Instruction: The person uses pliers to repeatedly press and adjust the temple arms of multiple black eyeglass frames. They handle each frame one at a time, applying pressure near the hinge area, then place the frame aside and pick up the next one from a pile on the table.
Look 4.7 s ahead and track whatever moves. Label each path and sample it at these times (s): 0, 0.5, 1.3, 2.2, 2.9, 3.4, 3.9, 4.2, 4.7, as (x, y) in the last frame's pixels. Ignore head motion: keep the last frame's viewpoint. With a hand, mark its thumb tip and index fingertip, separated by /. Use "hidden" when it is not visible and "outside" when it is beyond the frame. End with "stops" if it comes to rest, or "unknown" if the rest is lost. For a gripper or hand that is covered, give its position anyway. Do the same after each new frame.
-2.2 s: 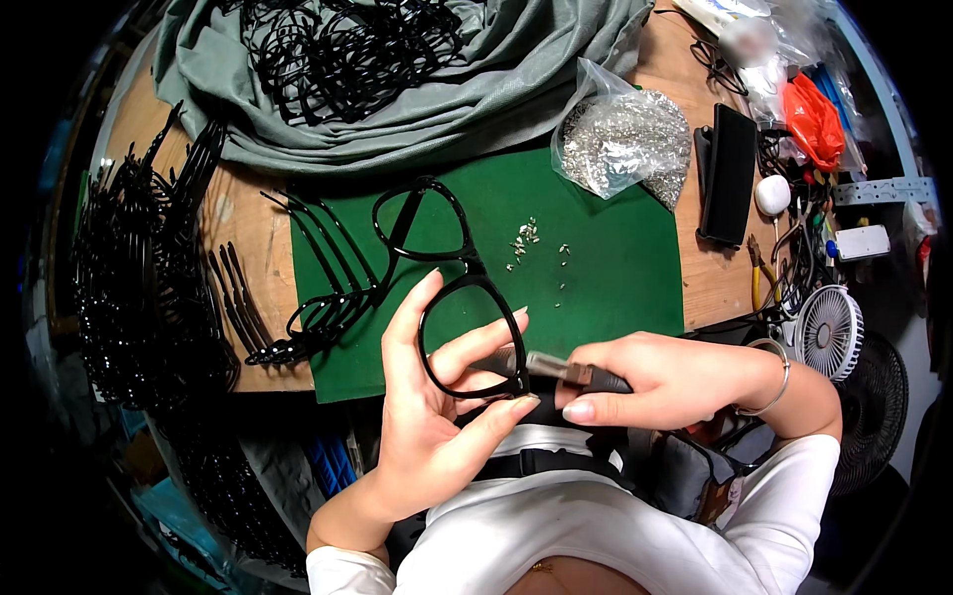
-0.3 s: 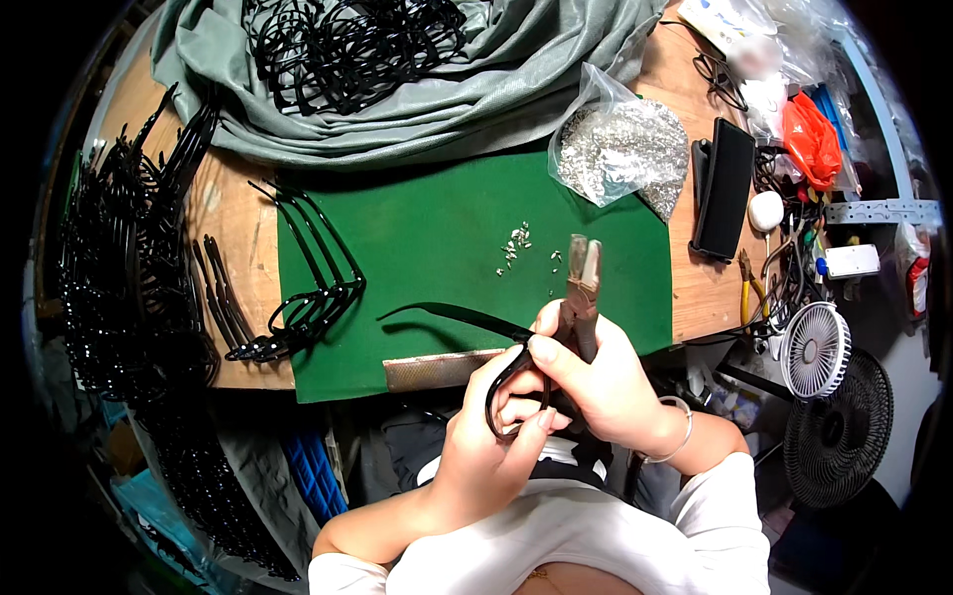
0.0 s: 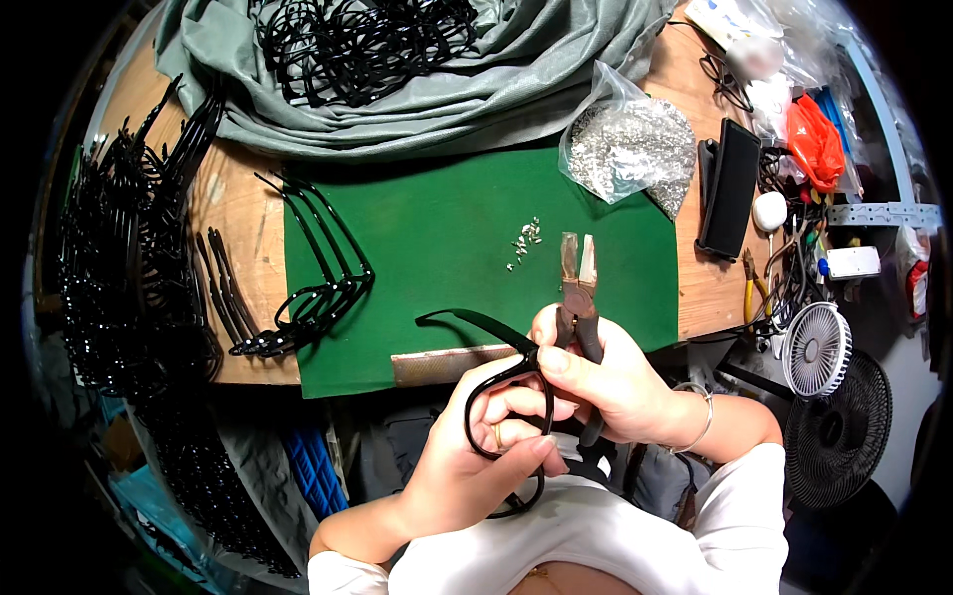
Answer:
pliers with dark handles: (578, 300) (588, 393) (579, 376) (558, 310) (585, 325) (582, 305) (574, 283) (642, 337) (617, 319)
black eyeglass frame: (539, 431) (517, 447) (527, 446) (295, 322) hidden hidden hidden hidden hidden
black eyeglass frame: hidden hidden hidden hidden hidden (489, 312) (477, 288) (524, 259) (536, 258)
left hand: (541, 445)/(527, 358) (511, 467)/(515, 388) (518, 459)/(525, 385) (342, 304)/(314, 255) outside/(413, 5) (520, 433)/(425, 305) (540, 426)/(420, 286) (578, 375)/(490, 279) (574, 404)/(483, 266)
right hand: (549, 350)/(542, 360) (579, 422)/(577, 401) (585, 405)/(594, 380) (555, 336)/(561, 318) (590, 351)/(586, 327) (601, 327)/(594, 284) (577, 306)/(584, 291) (583, 363)/(595, 349) (586, 381)/(573, 376)

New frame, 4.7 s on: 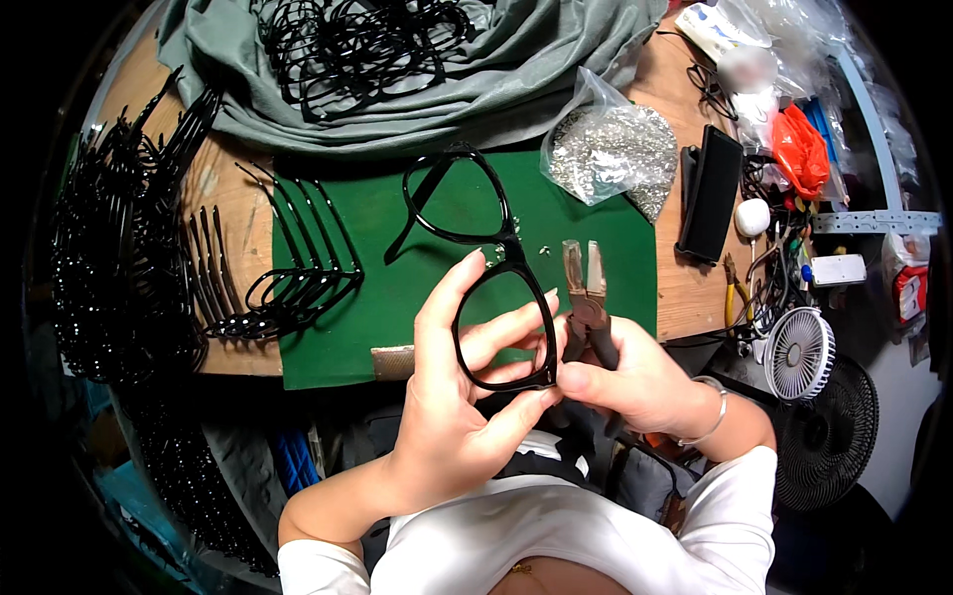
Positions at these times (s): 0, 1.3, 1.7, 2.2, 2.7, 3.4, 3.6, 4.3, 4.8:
pliers with dark handles: (588, 309) (534, 320) (525, 290) (526, 281) (550, 319) (564, 353) (550, 390) (556, 347) (535, 320)
black eyeglass frame: (511, 250) (458, 374) (481, 415) (494, 399) (508, 382) (497, 439) (498, 440) (500, 437) (339, 265)
left hand: (547, 394)/(459, 256) (495, 459)/(441, 369) (480, 440)/(479, 405) (497, 417)/(482, 349) (513, 401)/(486, 337) (486, 453)/(488, 372) (485, 460)/(497, 393) (489, 450)/(496, 376) (361, 292)/(349, 254)
right hand: (557, 368)/(546, 366) (542, 339)/(549, 280) (540, 314)/(542, 291) (538, 302)/(541, 285) (508, 340)/(517, 330) (548, 401)/(543, 383) (544, 425)/(545, 404) (551, 382)/(563, 361) (531, 342)/(541, 319)

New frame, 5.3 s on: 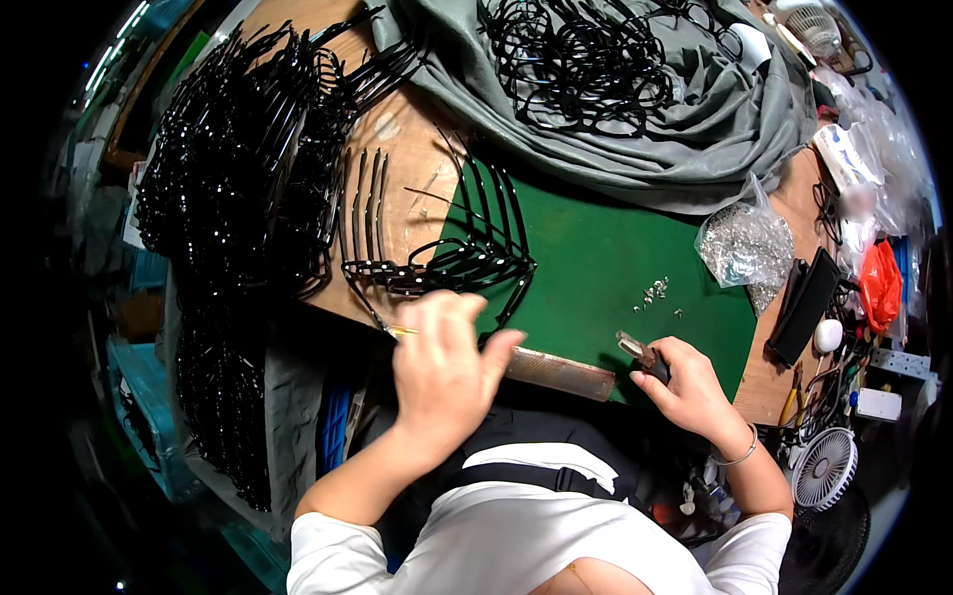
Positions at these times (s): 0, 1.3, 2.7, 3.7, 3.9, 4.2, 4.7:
pliers with dark handles: (648, 357) (651, 357) (650, 324) (665, 304) (699, 360) (705, 339) (694, 357)
nested stack of black eyeglass frames: (424, 271) (424, 297) hidden hidden hidden hidden hidden
black eyeglass frame: hidden hidden (671, 233) (602, 273) (620, 277) (622, 278) (654, 287)
left hand: (494, 320)/(476, 293) (313, 268)/(358, 222) (597, 199)/(586, 215) (619, 391)/(584, 278) (628, 393)/(600, 288) (639, 389)/(615, 295) (650, 413)/(616, 289)
right hand: (638, 376)/(651, 357) (640, 377)/(653, 359) (653, 342)/(660, 304) (664, 326)/(674, 311) (660, 371)/(667, 363) (660, 372)/(659, 367) (661, 395)/(643, 386)

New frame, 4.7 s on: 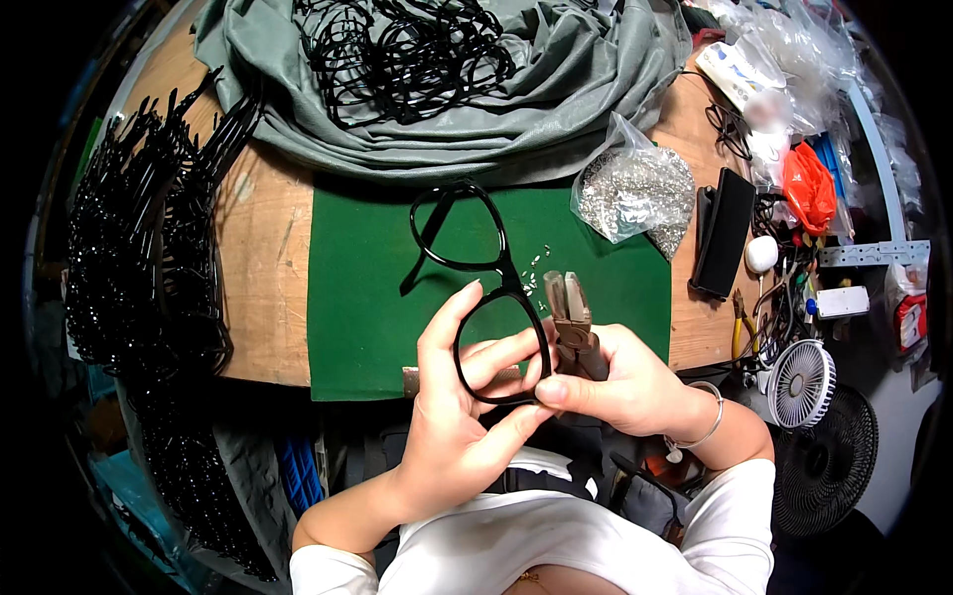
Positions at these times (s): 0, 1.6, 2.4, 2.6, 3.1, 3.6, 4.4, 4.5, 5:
pliers with dark handles: (575, 336) (564, 381) (547, 298) (539, 302) (569, 316) (559, 304) (572, 404) (570, 401) (592, 378)
black eyeglass frame: (506, 275) (491, 283) (434, 341) (485, 428) (510, 411) (527, 413) (524, 458) (525, 461) (525, 451)
left hand: (543, 407)/(467, 289) (521, 404)/(458, 288) (483, 429)/(410, 338) (472, 409)/(479, 419) (512, 420)/(492, 361) (530, 421)/(511, 356) (515, 470)/(528, 406) (516, 470)/(528, 407) (522, 460)/(529, 397)
right hand: (541, 389)/(526, 381) (561, 421)/(562, 410) (561, 320)/(562, 301) (557, 322)/(558, 304) (549, 345)/(557, 331) (525, 342)/(526, 349) (565, 438)/(568, 420) (566, 435)/(566, 417) (587, 411)/(588, 393)

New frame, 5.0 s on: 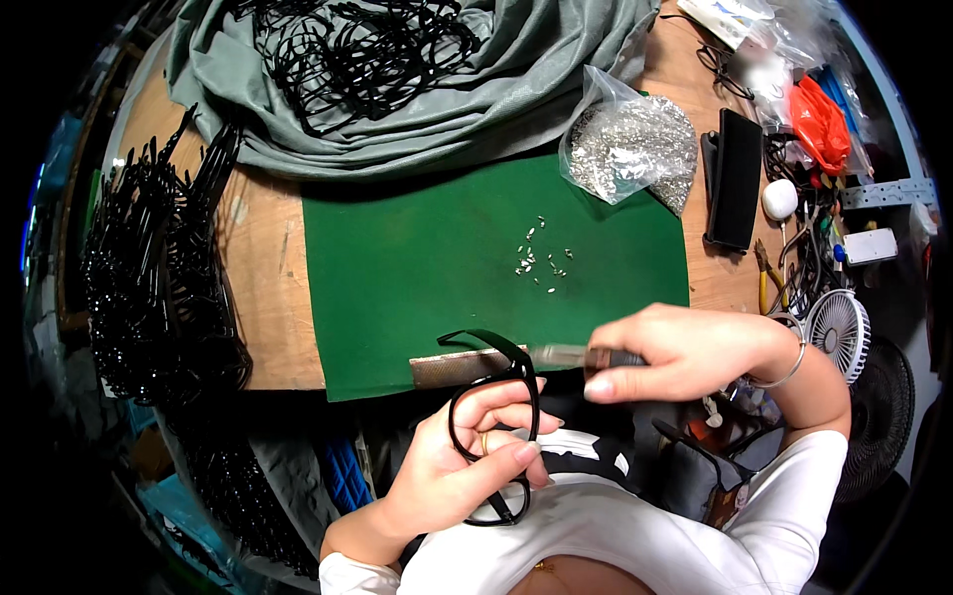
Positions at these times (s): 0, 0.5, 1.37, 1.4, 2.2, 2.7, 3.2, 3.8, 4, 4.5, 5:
pliers with dark handles: (596, 357) (620, 290) (573, 322) (566, 325) (563, 265) (561, 263) (608, 301) (577, 301) (602, 333) (578, 391) (580, 372)
black eyeglass frame: (530, 439) (332, 331) (325, 350) stops
black eyeglass frame: hidden hidden hidden hidden (471, 305) (509, 269) (492, 254) (491, 254) (473, 259) (501, 265) (494, 256)
left hand: (525, 450)/(530, 381) (355, 348)/(356, 311) (412, 90)/(418, 71) (416, 91)/(425, 71) (524, 422)/(455, 328) (547, 404)/(459, 272) (558, 367)/(461, 275) (553, 394)/(447, 261) (534, 408)/(435, 274) (535, 405)/(453, 269) (531, 396)/(448, 264)
right hand: (588, 395)/(595, 373) (605, 316)/(588, 300) (570, 341)/(571, 326) (565, 343)/(565, 326) (575, 283)/(576, 268) (571, 285)/(573, 270) (563, 343)/(569, 332) (542, 365)/(547, 363) (587, 383)/(583, 363) (571, 422)/(591, 395) (576, 408)/(573, 393)

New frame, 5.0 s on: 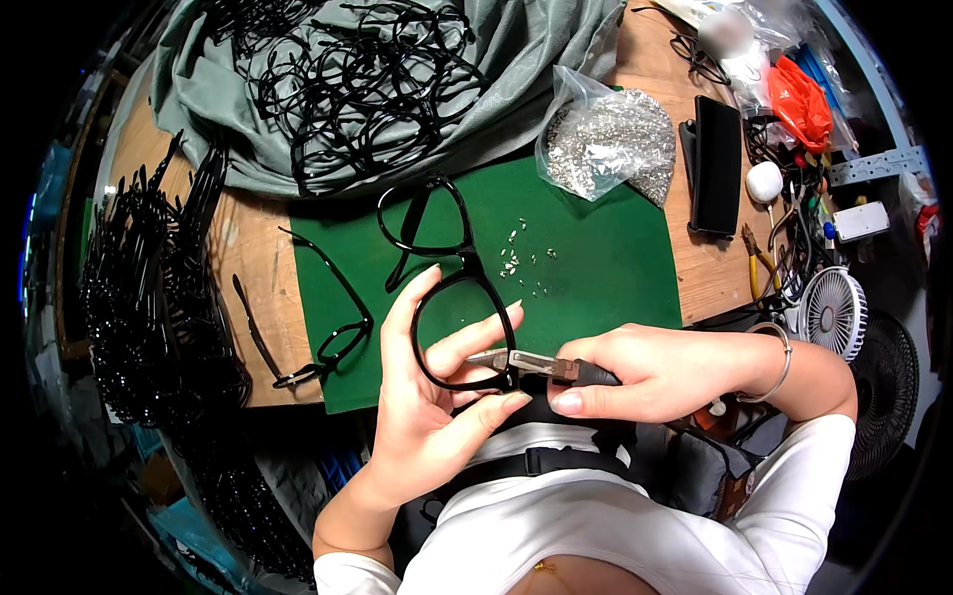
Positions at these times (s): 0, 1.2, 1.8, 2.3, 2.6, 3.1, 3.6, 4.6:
pliers with dark handles: (564, 369) (557, 289) (557, 293) (540, 283) (564, 313) (550, 377) (562, 367) (562, 334)
black eyeglass frame: (469, 262) (479, 356) (513, 401) (526, 400) (507, 429) (509, 438) (526, 437) (329, 330)
left hand: (516, 395)/(426, 273) (510, 424)/(458, 354) (516, 407)/(496, 356) (529, 415)/(508, 350) (503, 437)/(497, 364) (504, 444)/(509, 391) (521, 442)/(526, 382) (356, 322)/(326, 266)
right hand: (560, 404)/(561, 390) (572, 313)/(568, 294) (537, 323)/(545, 307) (511, 338)/(521, 351) (537, 356)/(541, 363) (544, 415)/(545, 384) (566, 419)/(582, 397) (553, 355)/(554, 328)

